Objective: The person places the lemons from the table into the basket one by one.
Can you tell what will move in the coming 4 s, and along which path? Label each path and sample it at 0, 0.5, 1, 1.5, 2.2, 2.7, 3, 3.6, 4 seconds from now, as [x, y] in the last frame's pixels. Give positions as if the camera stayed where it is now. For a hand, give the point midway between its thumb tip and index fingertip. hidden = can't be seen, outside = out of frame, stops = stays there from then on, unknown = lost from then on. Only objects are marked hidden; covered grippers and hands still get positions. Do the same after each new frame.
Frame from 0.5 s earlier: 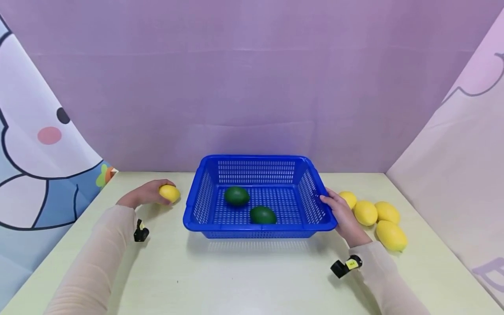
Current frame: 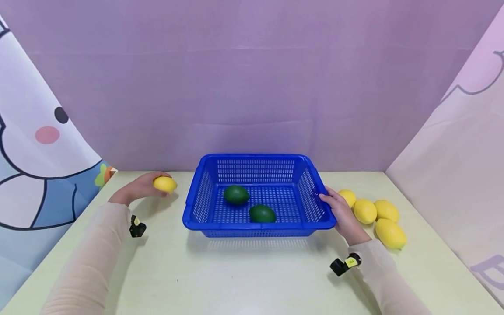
yellow lemon: [165, 185] [165, 175] [175, 166] [190, 166] [206, 176] [218, 188] [222, 193] [230, 201] [232, 204]
left hand: [168, 187] [170, 178] [181, 170] [196, 171] [212, 181] [223, 192] [226, 198] [234, 205] [235, 207]

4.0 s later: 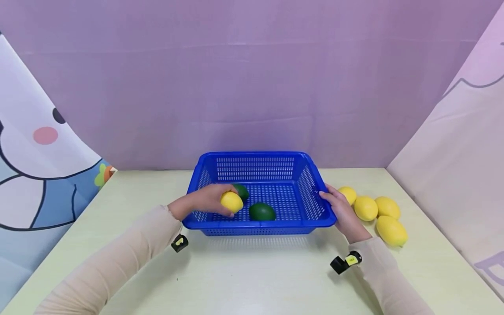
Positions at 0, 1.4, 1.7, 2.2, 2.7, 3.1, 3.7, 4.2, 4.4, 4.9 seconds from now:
yellow lemon: [232, 203] [229, 215] [230, 214] [228, 212] [226, 211] stops
left hand: [234, 206] [230, 216] [232, 216] [231, 213] [232, 207] [227, 198] [214, 178] [194, 165] [191, 166] [194, 175]

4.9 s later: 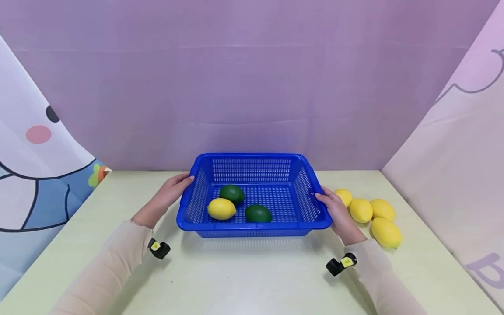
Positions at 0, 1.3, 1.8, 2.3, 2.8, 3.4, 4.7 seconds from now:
left hand: [190, 175] [194, 182] stops
right hand: [315, 189] [326, 182] [338, 180] [359, 182] [382, 195] [391, 217] [384, 227]

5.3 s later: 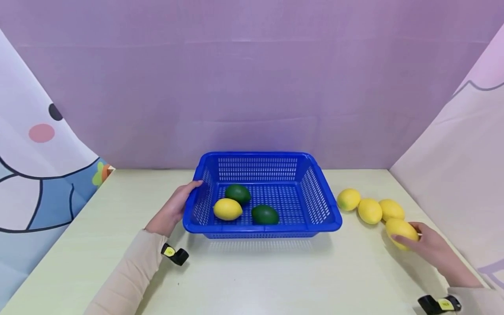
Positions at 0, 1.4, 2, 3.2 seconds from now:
yellow lemon: [402, 234] [379, 191] [358, 172] [296, 157]
right hand: [401, 229] [376, 190] [354, 171] [293, 157]

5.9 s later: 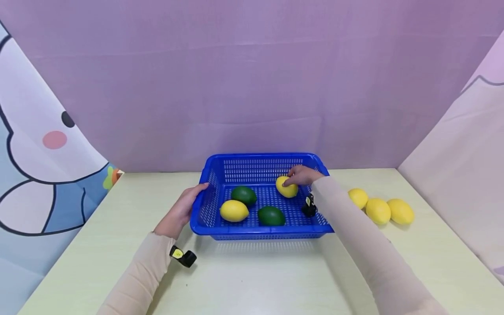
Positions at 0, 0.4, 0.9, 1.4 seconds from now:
right hand: [285, 181] [288, 176] [293, 164] [314, 154]

